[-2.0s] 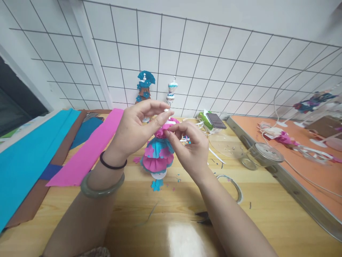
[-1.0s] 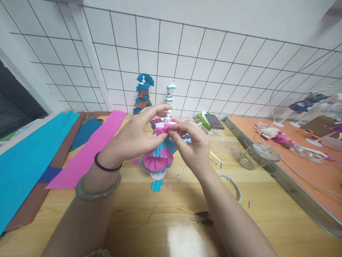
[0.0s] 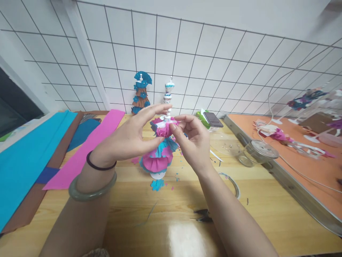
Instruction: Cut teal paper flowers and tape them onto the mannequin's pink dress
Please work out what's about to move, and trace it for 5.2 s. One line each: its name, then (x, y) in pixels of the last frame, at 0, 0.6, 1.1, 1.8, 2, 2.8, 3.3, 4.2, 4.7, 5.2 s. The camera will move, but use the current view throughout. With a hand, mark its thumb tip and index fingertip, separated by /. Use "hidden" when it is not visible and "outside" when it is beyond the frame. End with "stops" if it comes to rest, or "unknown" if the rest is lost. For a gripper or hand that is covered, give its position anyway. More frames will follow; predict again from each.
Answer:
mannequin in pink and teal dress: (159, 146) (159, 146) (159, 147) (160, 146) (160, 146) (160, 146) (158, 147) (157, 153) (154, 142) (158, 137)
left hand: (167, 139)/(175, 108) (168, 132)/(174, 107) (168, 133)/(176, 108) (173, 133)/(177, 107) (173, 134)/(175, 107) (172, 131)/(175, 108) (173, 130)/(176, 109) (133, 93)/(150, 84) (127, 93)/(147, 79) (132, 92)/(150, 85)
right hand: (172, 125)/(176, 121) (171, 132)/(170, 134) (168, 132)/(167, 134) (181, 124)/(176, 127) (179, 127)/(179, 122) (182, 121)/(181, 124) (215, 130)/(211, 136) (173, 174)/(170, 173) (156, 163)/(157, 167) (162, 163)/(161, 162)

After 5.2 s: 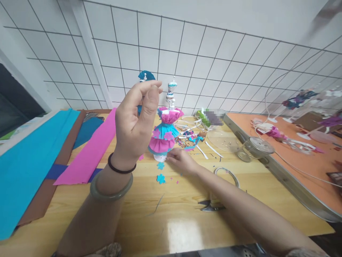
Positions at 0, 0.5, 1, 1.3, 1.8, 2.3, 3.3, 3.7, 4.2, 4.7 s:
left hand: (156, 90)/(167, 84) (214, 144)/(217, 142) (212, 196)/(199, 192) (207, 186)/(201, 191) (208, 189)/(210, 191) (214, 190)/(206, 189) (208, 181)/(205, 179) (207, 180)/(204, 180) (207, 183)/(203, 186) (207, 183)/(205, 183)
right hand: (167, 158)/(165, 158) (225, 200)/(208, 198) (213, 184)/(207, 186) (218, 178)/(209, 174) (215, 186)/(212, 186) (215, 182)/(212, 187) (216, 179)/(211, 180) (210, 182)/(206, 180) (211, 185)/(207, 184) (211, 186)/(208, 190)

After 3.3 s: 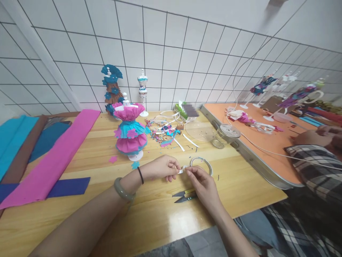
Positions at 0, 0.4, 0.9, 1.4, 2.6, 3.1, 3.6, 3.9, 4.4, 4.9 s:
yellow-handled thread snips: (187, 196) (187, 196) (187, 196) (187, 196) (187, 196) (192, 192) (189, 173) (187, 171) (186, 170) (195, 172)
left hand: (181, 174)/(179, 173) (180, 174)/(178, 174) (180, 176)/(177, 179) (180, 176)/(179, 177) (183, 168)/(181, 170) (179, 162)/(181, 161) (180, 164)/(183, 160) (180, 167)/(185, 161) stops
right hand: (188, 171)/(185, 173) (184, 174)/(181, 174) (184, 178)/(181, 177) (183, 179)/(182, 183) (188, 183)/(185, 178) (193, 191)/(187, 190) (187, 175)/(182, 172) (184, 172)/(178, 171) (183, 170)/(178, 173) (186, 169)/(185, 170)

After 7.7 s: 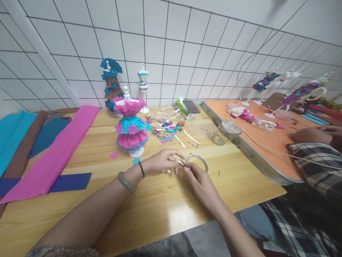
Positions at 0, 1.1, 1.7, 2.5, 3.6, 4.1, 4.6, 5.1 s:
yellow-handled thread snips: (186, 168) (180, 191) stops
small piece of white tape: (179, 163) (173, 150) (178, 148) (179, 148) (179, 147) (119, 96) (133, 102) (134, 103)
left hand: (180, 166)/(185, 161) (171, 154)/(175, 150) (175, 155)/(180, 152) (176, 154)/(182, 152) (175, 150)/(180, 145) (115, 99)/(121, 94) (132, 112)/(134, 100) (127, 109)/(133, 104)
right hand: (185, 168)/(182, 169) (183, 155)/(183, 153) (181, 152)/(177, 149) (183, 152)/(176, 146) (180, 155)/(182, 155) (168, 147)/(166, 150) (141, 122)/(143, 127) (140, 120)/(138, 116)

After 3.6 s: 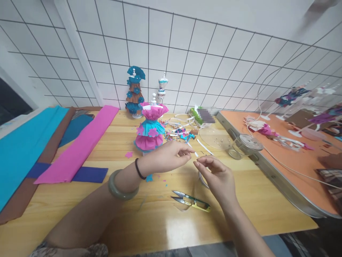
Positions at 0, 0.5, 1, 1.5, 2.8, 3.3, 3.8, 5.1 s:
small piece of white tape: (196, 155) (151, 101) (158, 108) (159, 108) (162, 111) (162, 111) (161, 112) (166, 115)
left hand: (192, 158)/(197, 153) (148, 104)/(152, 100) (156, 116)/(160, 106) (152, 113)/(158, 109) (155, 116)/(165, 111) (155, 116)/(164, 110) (156, 116)/(164, 111) (161, 118)/(170, 115)
right hand: (196, 163)/(198, 163) (185, 153)/(182, 156) (164, 127)/(165, 132) (163, 124)/(162, 121) (165, 125)/(156, 112) (166, 126)/(157, 111) (168, 125)/(158, 113) (167, 120)/(171, 107)

